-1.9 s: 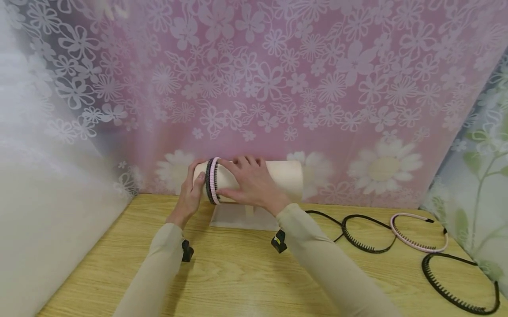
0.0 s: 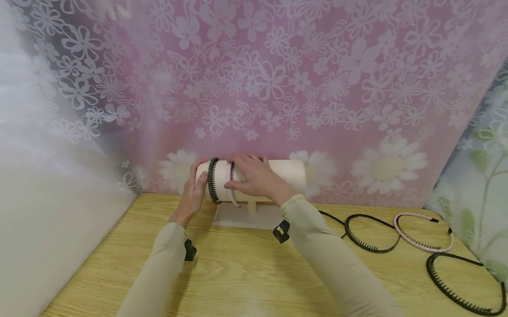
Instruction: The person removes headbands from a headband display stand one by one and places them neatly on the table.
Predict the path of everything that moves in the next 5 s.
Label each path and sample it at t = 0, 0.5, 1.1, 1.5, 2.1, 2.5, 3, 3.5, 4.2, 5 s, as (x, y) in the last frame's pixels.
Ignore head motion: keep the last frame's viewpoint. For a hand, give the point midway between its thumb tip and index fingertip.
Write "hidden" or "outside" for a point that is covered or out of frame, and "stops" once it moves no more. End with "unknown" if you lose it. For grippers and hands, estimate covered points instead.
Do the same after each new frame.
pink toothed headband: (230, 181) (236, 181) (241, 181) (249, 181) (260, 181) (266, 181) (275, 181) (283, 181) (292, 180) (296, 180)
right hand: (231, 171) (238, 175) (244, 175) (250, 176) (261, 177) (267, 177) (276, 177) (284, 177) (293, 177) (297, 179)

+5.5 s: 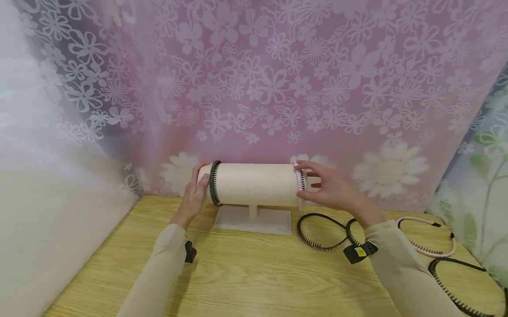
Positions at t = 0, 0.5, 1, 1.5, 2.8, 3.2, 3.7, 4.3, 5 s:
pink toothed headband: (300, 183) (303, 182) (305, 181) (307, 181) (328, 201) (336, 213) (346, 234) (356, 255) (366, 280)
right hand: (301, 182) (303, 182) (307, 184) (311, 186) (335, 213) (343, 226) (352, 243) (364, 267) (380, 294)

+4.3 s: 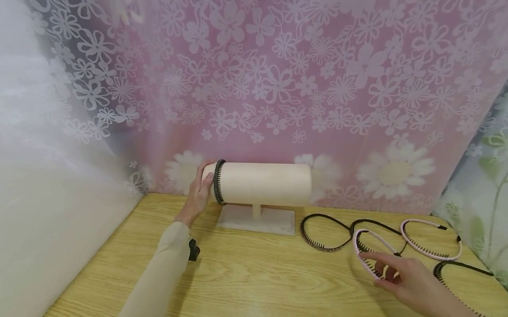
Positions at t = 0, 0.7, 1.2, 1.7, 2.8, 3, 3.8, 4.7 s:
pink toothed headband: (360, 255) (371, 281) (373, 289) stops
right hand: (369, 268) (384, 295) (390, 302) (391, 302) (381, 257) (373, 246) (351, 218) (319, 195)

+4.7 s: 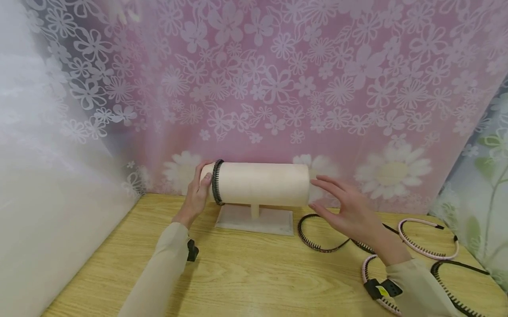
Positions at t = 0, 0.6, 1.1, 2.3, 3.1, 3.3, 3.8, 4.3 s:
right hand: (317, 195) (298, 189) (287, 182) (256, 178) (234, 175) (231, 176) (225, 177) (225, 175)

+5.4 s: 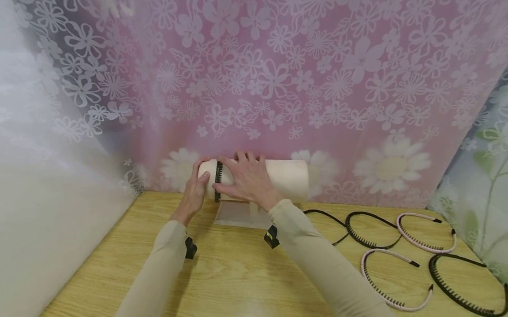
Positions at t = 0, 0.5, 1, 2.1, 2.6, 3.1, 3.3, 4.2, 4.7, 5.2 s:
black toothed headband: (218, 179) (222, 179) (227, 178) (233, 179) (237, 180) (241, 180) (244, 181) (254, 181) (260, 182) (263, 182)
right hand: (222, 172) (224, 172) (231, 168) (237, 168) (239, 167) (243, 167) (246, 167) (256, 166) (262, 165) (264, 166)

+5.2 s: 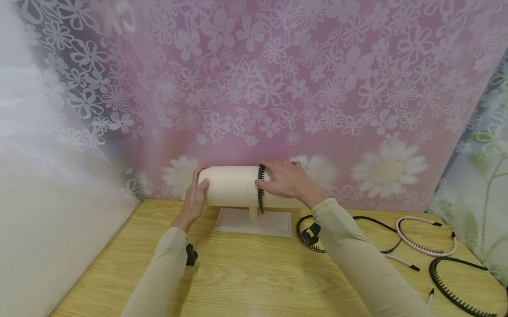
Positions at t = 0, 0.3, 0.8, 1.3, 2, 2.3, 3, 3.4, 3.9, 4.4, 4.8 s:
black toothed headband: (260, 187) (263, 187) (270, 187) (277, 187) (285, 188) (287, 188) (294, 188) (296, 188) (296, 187) (299, 186) (302, 185)
right hand: (262, 171) (264, 171) (271, 171) (278, 171) (286, 171) (289, 171) (294, 171) (295, 171) (298, 178) (302, 182) (305, 184)

